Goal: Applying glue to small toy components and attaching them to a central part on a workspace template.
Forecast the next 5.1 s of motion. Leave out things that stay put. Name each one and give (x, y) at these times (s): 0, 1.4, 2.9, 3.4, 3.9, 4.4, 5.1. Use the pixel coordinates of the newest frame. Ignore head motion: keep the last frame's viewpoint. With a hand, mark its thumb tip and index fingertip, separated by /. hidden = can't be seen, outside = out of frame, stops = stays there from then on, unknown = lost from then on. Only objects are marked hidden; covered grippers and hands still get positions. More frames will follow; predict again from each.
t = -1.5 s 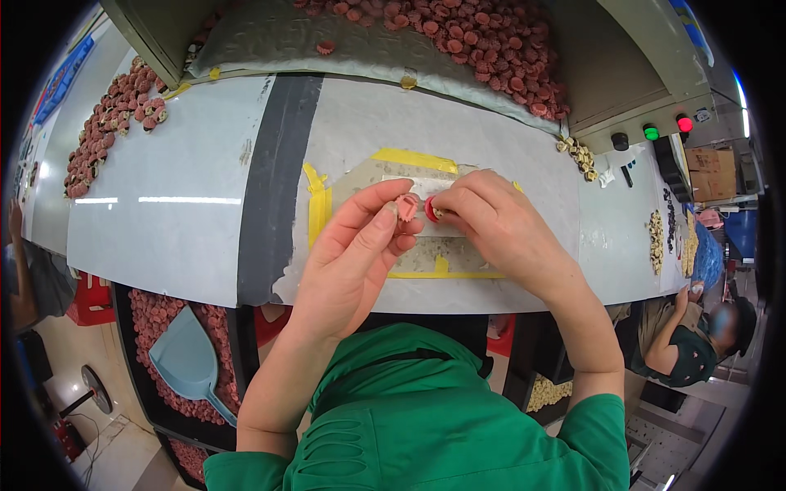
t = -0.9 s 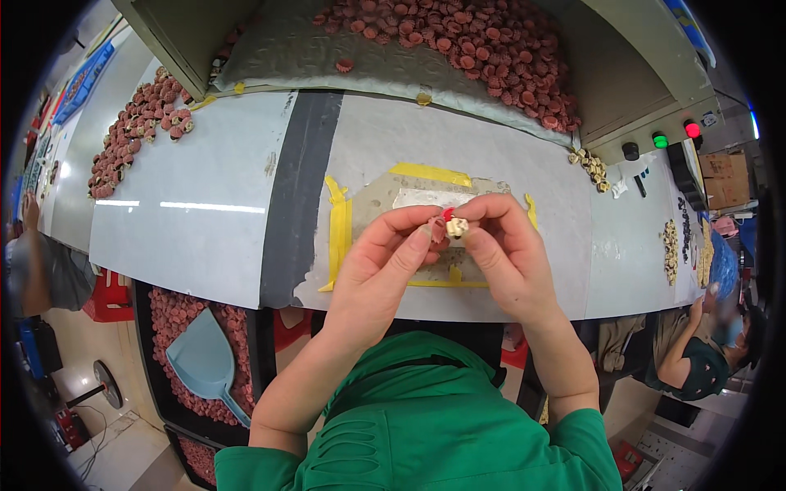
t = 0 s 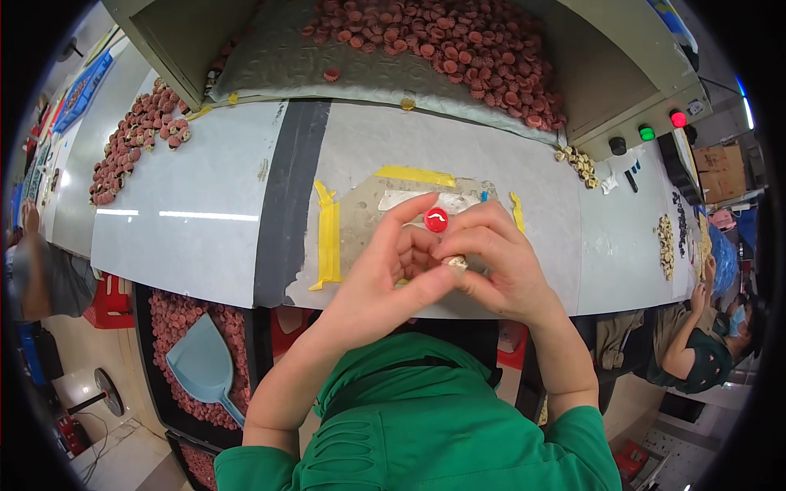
pink toy cap: hidden hidden (377, 145) (399, 217) (407, 225) (416, 236) (424, 238)
cream and black toy part: hidden hidden (448, 216) (436, 223) (440, 220) (454, 230) (434, 236)
left hand: (451, 268)/(437, 200) (250, 136)/(251, 109) (371, 147)/(373, 135) (382, 221)/(396, 192) (399, 235)/(405, 205) (397, 240)/(412, 217) (416, 257)/(414, 231)
right hand: (443, 281)/(445, 252) (571, 175)/(574, 154) (466, 220)/(462, 205) (458, 235)/(450, 218) (458, 227)/(450, 212) (466, 236)/(455, 215) (438, 248)/(440, 227)

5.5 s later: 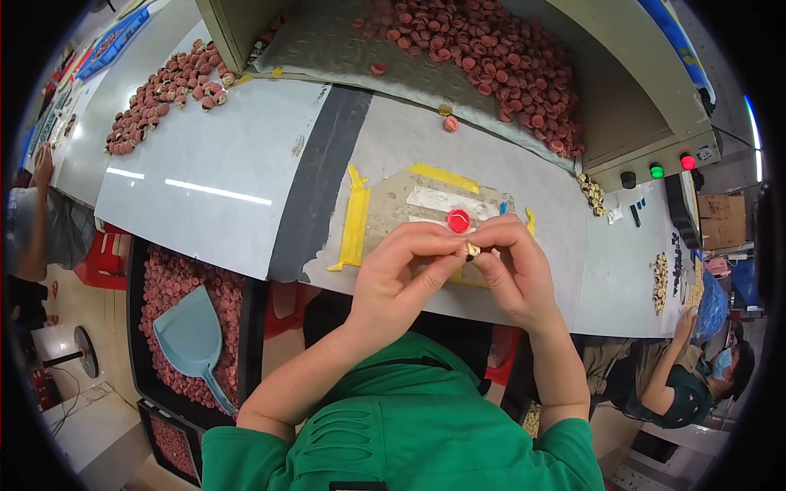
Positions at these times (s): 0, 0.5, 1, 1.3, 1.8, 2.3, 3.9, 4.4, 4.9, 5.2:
cream and black toy part: (472, 250) (476, 259) (477, 268) (474, 270) hidden hidden hidden hidden hidden hidden
pink toy cap: (377, 69) (377, 69) (377, 69) (377, 69) (377, 69) (377, 69) (377, 69) (385, 107) (395, 164) (466, 227)
left hand: (452, 262)/(459, 241) (458, 255)/(456, 211) (483, 262)/(483, 230) (475, 256)/(484, 234) (488, 264)/(498, 246) (343, 223)/(336, 203) (305, 89)/(304, 72) (378, 68)/(376, 64) (391, 171)/(394, 151) (458, 241)/(464, 214)
right hand: (473, 260)/(478, 239) (460, 270)/(472, 241) (480, 283)/(483, 253) (492, 282)/(482, 260) (497, 273)/(491, 253) (510, 282)/(505, 255) (454, 308)/(458, 300) (668, 423)/(681, 411) (709, 411)/(727, 397) (605, 208)/(609, 197)

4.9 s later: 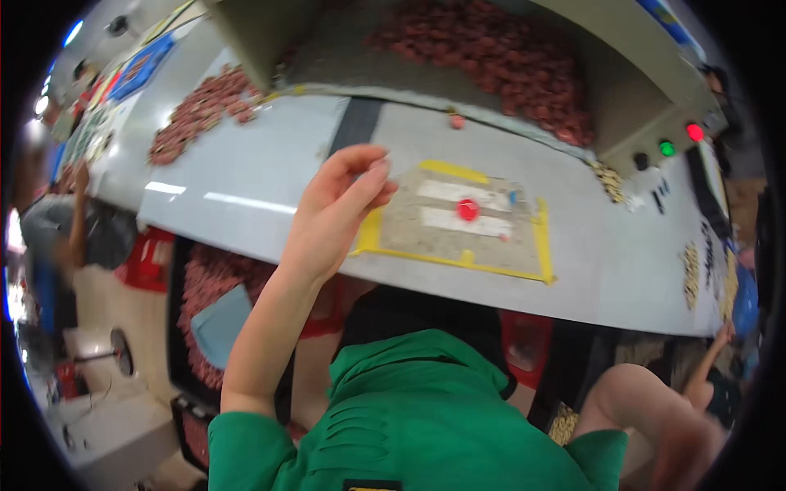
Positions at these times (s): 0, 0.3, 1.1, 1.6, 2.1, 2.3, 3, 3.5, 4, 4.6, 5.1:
pink toy cap: (384, 163) (455, 213) (445, 217) (427, 210) (427, 208) (423, 208) (426, 204) (450, 214) (462, 241) (506, 255) (453, 253)
cream and black toy part: hidden (607, 181) (564, 195) (565, 194) (568, 201) (545, 197) (461, 207) (462, 217) (471, 246) (493, 253) (455, 257)
left hand: (380, 170)/(385, 153) (447, 227)/(454, 204) (434, 226)/(446, 201) (410, 216)/(423, 192) (409, 213)/(431, 190) (407, 210)/(426, 188) (416, 212)/(429, 188) (443, 223)/(452, 202) (453, 236)/(453, 191) (492, 236)/(500, 222) (454, 264)/(459, 239)

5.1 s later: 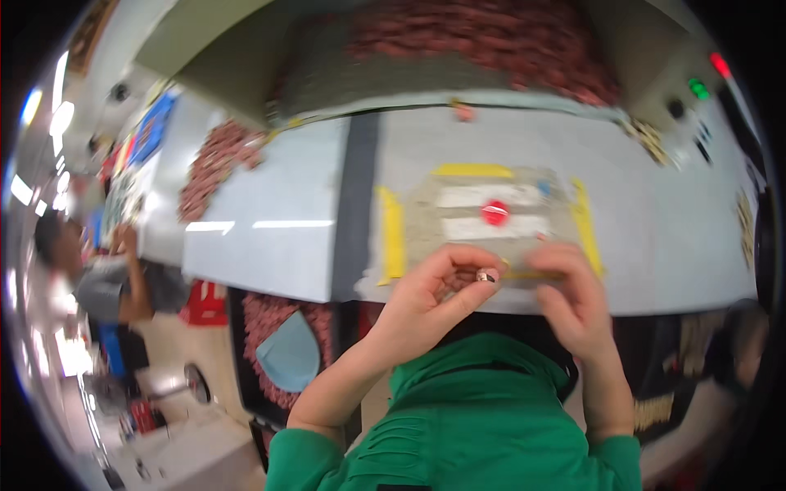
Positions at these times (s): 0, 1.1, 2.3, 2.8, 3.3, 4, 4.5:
left hand: (487, 285)/(492, 255) (412, 108)/(418, 90) (421, 101)/(422, 93) (404, 96)/(412, 81) (397, 101)/(405, 87) (420, 108)/(420, 106) (421, 107)/(420, 103)
right hand: (543, 289)/(539, 267) (541, 300)/(542, 303) (690, 264)/(691, 286) (690, 265)/(688, 281) (683, 265)/(683, 286) (688, 270)/(686, 291) (693, 249)/(696, 247)

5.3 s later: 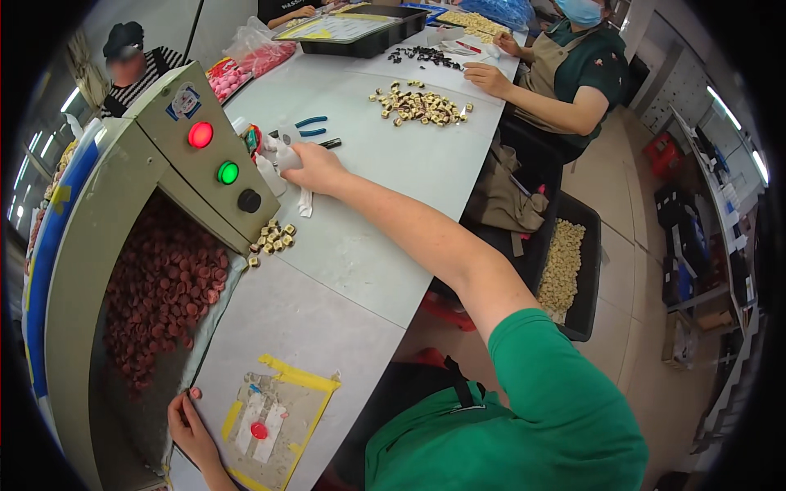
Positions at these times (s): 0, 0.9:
white plastic glue bottle: (285, 157) (322, 381)
left hand: (186, 402)/(186, 397) (218, 416)/(213, 409)
right hand: (287, 176)/(295, 155) (345, 386)/(323, 365)

